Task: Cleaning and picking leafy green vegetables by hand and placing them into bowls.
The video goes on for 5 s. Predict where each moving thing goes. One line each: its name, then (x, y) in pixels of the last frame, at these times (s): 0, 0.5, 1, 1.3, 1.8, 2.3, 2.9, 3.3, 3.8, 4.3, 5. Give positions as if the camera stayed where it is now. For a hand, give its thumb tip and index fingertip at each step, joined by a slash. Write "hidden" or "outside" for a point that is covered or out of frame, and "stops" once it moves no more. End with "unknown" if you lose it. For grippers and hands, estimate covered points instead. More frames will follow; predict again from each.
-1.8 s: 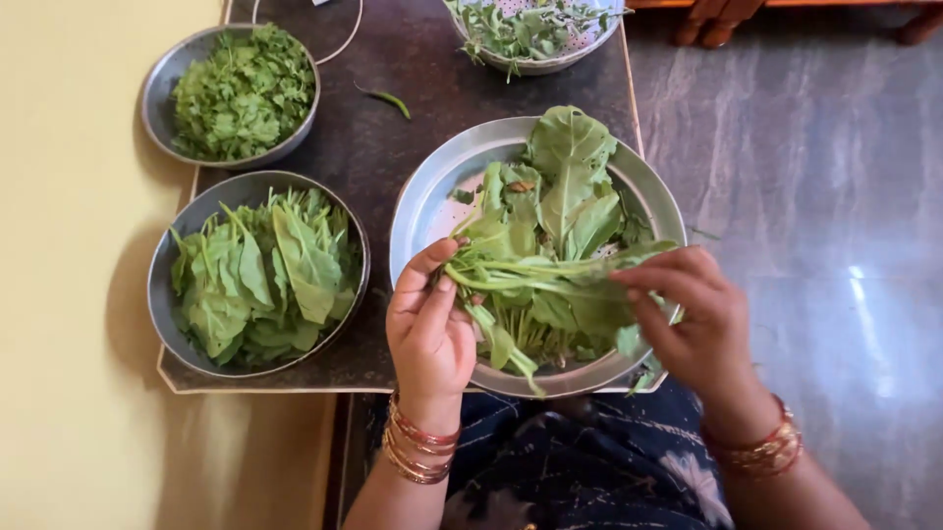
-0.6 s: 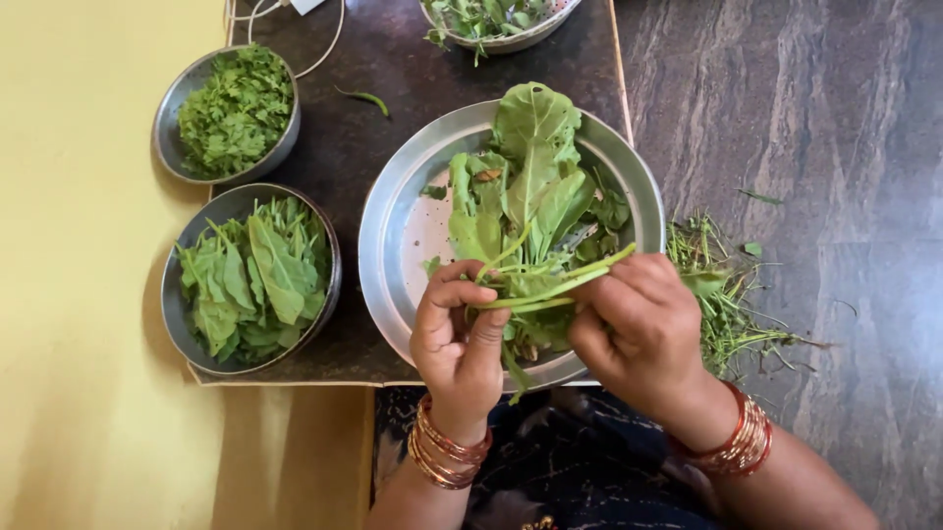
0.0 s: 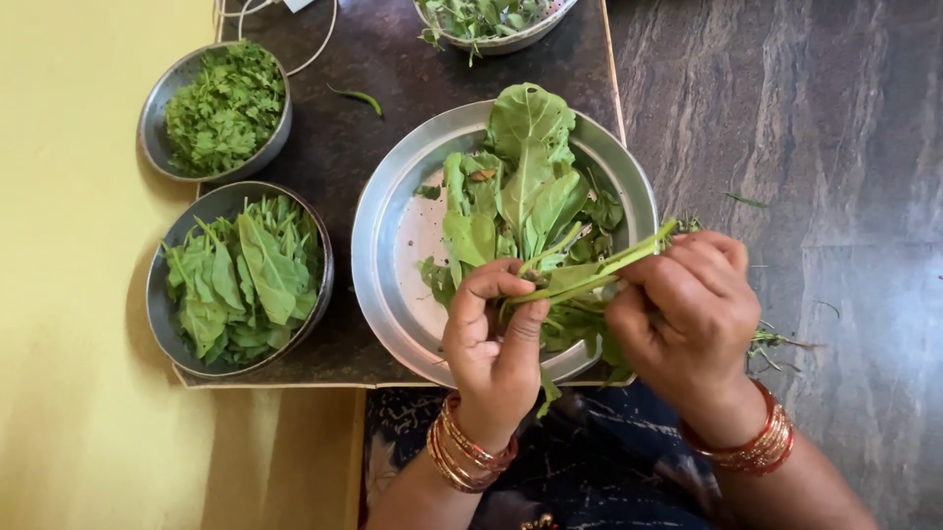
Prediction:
long-stemmed spinach bunch: (567, 297) (522, 315) (522, 295) (524, 300) (524, 305) (490, 299) (513, 311) (518, 314) (557, 328) (494, 324) (498, 330)
handful of plucked spinach leaves: hidden (787, 272) (652, 351) (682, 325) (730, 284) (777, 245) hidden hidden hidden (681, 308) (643, 292)
left hand: (542, 302)/(524, 289) (459, 294)/(444, 281) (464, 286)/(448, 271) (485, 291)/(468, 278) (498, 298)/(481, 287) (437, 292)/(425, 282) (468, 301)/(454, 288) (482, 303)/(465, 287) (505, 311)/(499, 297) (433, 300)/(421, 289) (448, 306)/(442, 296)
right hand: (633, 279)/(629, 275) (829, 219)/(801, 227) (602, 319)/(603, 308) (554, 332)/(564, 305) (565, 325)/(554, 302) (739, 236)/(724, 241) (572, 330)/(573, 308) (568, 319)/(566, 301) (617, 280)/(617, 281) (656, 305)/(655, 293) (573, 336)/(568, 315)

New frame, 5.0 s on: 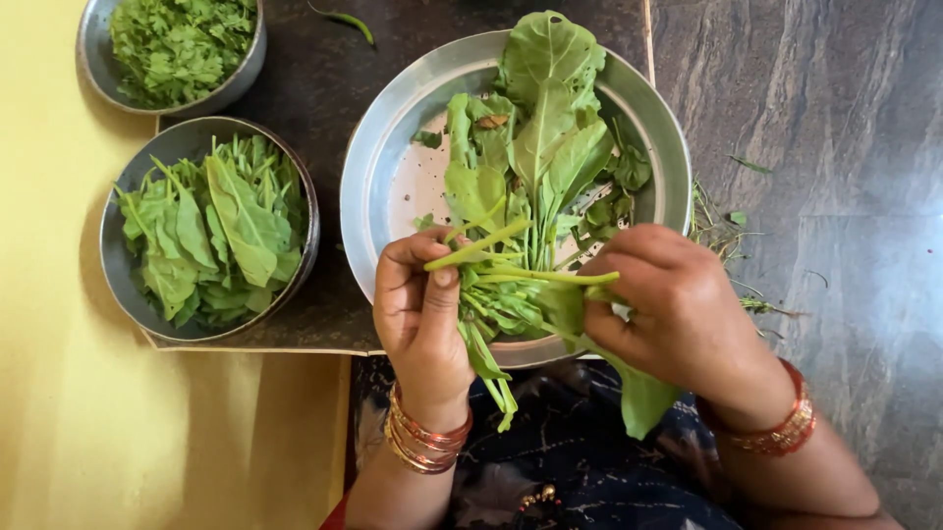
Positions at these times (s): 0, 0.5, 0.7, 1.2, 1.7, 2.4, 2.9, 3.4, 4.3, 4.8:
long-stemmed spinach bunch: (508, 294) (546, 291) (540, 296) (491, 278) (496, 261) (470, 250) (470, 262) (458, 298) (454, 309) (473, 321)
handful of plucked spinach leaves: (675, 257) (647, 244) (652, 233) (645, 336) (596, 301) (708, 294) (662, 338) (668, 341) (674, 354) (681, 358)
left hand: (452, 265)/(444, 253) (485, 266)/(478, 257) (463, 270)/(460, 258) (425, 264)/(410, 245) (449, 271)/(422, 230) (396, 245)/(389, 218) (396, 249)/(400, 216) (409, 260)/(422, 223) (430, 272)/(439, 237) (442, 259)/(465, 241)
right hand: (592, 303)/(589, 280) (632, 244)/(625, 227) (680, 223)/(669, 214) (605, 327)/(615, 298) (597, 305)/(589, 268) (744, 200)/(719, 187) (596, 284)/(589, 264) (611, 278)/(606, 280) (600, 311)/(595, 315) (626, 293)/(605, 291)

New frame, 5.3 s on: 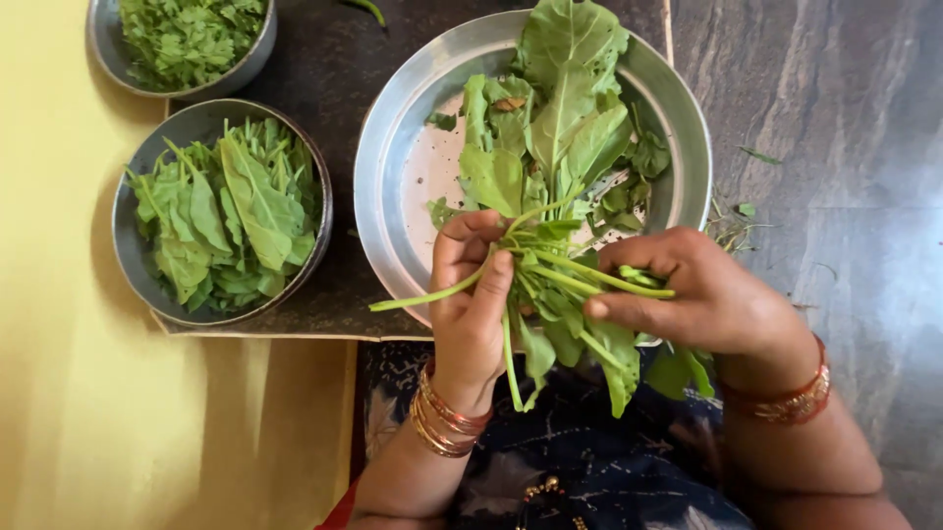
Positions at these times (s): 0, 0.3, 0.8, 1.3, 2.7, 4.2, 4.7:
long-stemmed spinach bunch: (553, 287) (670, 233) (913, 206) hidden hidden hidden hidden
handful of plucked spinach leaves: (675, 353) (768, 321) outside (913, 326) hidden (224, 189) (224, 189)
left hand: (503, 254)/(495, 216) (529, 269)/(503, 203) (525, 287)/(537, 267) (675, 438)/(662, 425) (703, 368)/(695, 352) (720, 357)/(711, 348) (655, 388)/(639, 377)
right hand: (600, 315)/(592, 305) (728, 248)/(714, 239) outside (879, 242)/(873, 240) unknown

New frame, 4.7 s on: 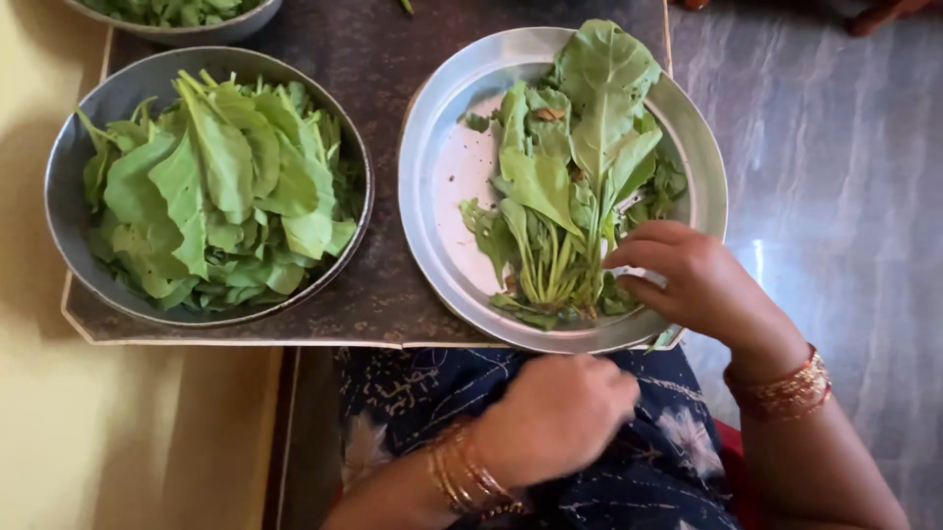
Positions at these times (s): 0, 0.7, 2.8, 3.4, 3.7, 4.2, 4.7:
small-leaved spinach bunch: (541, 213) (547, 221) (766, 173) (728, 204) (680, 216) (590, 254) (585, 272)
large-leaved spinach bunch: (609, 140) (609, 140) (568, 149) (626, 147) stops
left hand: (629, 421)/(612, 411) (496, 294)/(517, 247) (449, 174)/(444, 144) (747, 272)/(771, 211) (733, 242)/(713, 159) (529, 224)/(543, 152) (545, 240)/(534, 163)
right hand: (624, 280)/(611, 261) (584, 310)/(539, 291) outside (759, 144)/(801, 87) (751, 171)/(772, 96) (713, 236)/(703, 204) (660, 294)/(665, 280)

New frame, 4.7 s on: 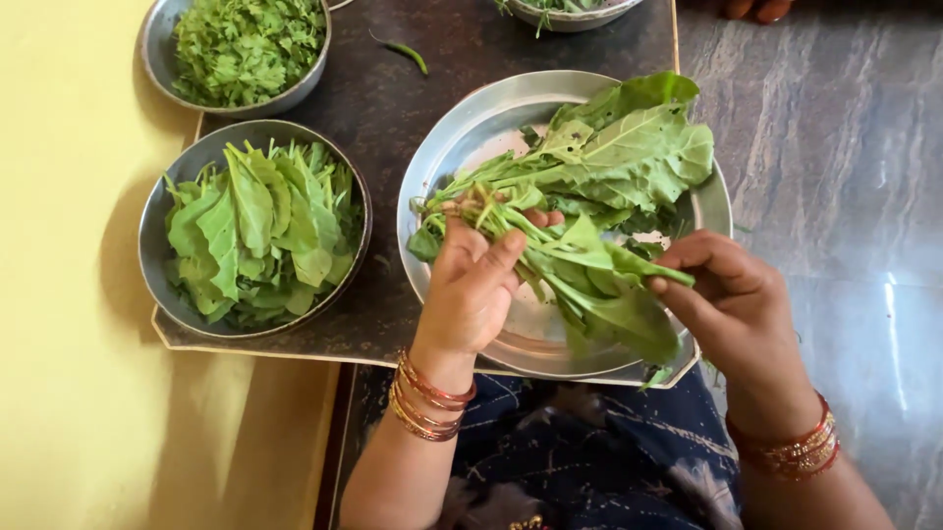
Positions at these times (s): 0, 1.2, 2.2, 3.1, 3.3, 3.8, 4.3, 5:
small-leaved spinach bunch: (575, 265) (616, 270) (608, 275) (619, 278) (632, 276) (596, 281) (572, 253) (586, 256)
handful of plucked spinach leaves: hidden hidden (736, 318) (669, 313) (680, 310) (707, 310) (750, 329) (636, 329)
left hand: (518, 233)/(514, 170) (631, 266)/(602, 228) (593, 241)/(563, 208) (635, 280)/(607, 248) (645, 274)/(618, 246) (583, 243)/(564, 229) (533, 220)/(513, 169) (572, 277)/(539, 235)
right hand: (654, 288)/(659, 274) (661, 291)/(659, 264) (705, 300)/(704, 290) (672, 304)/(664, 282) (682, 303)/(665, 297) (744, 249)/(730, 253) (763, 256)/(758, 249) (611, 306)/(626, 285)

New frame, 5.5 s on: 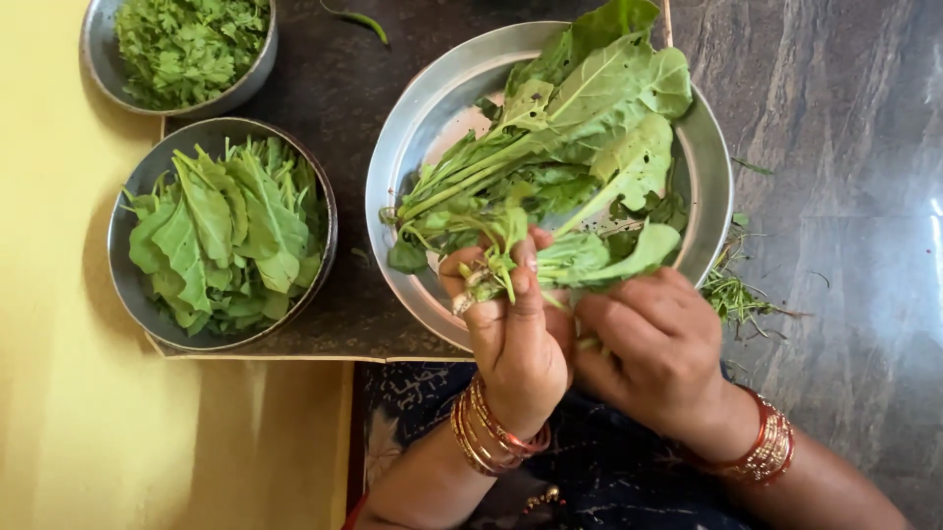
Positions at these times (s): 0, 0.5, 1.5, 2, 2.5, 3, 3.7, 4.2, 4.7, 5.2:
small-leaved spinach bunch: (557, 253) (474, 208) (545, 277) (554, 282) (529, 278) (526, 271) (545, 277) (561, 277) (579, 278) (501, 257)
handful of plucked spinach leaves: (589, 343) (697, 345) (651, 307) (634, 336) (661, 335) (601, 314) (613, 303) (612, 316) (642, 333) (735, 283)
left hand: (528, 275)/(509, 242) (421, 240)/(406, 211) (526, 284)/(497, 254) (521, 266)/(517, 240) (484, 261)/(474, 241) (516, 273)/(504, 251) (555, 273)/(545, 251) (568, 272)/(560, 261) (585, 274)/(574, 267) (464, 242)/(456, 218)
right hand: (578, 333)/(576, 308) (721, 303)/(716, 299) (645, 278)/(639, 258) (644, 276)/(636, 263) (631, 301)/(614, 294) (549, 299)/(550, 262) (592, 267)/(589, 255) (597, 267)/(596, 260) (620, 275)/(621, 260) (768, 195)/(754, 196)

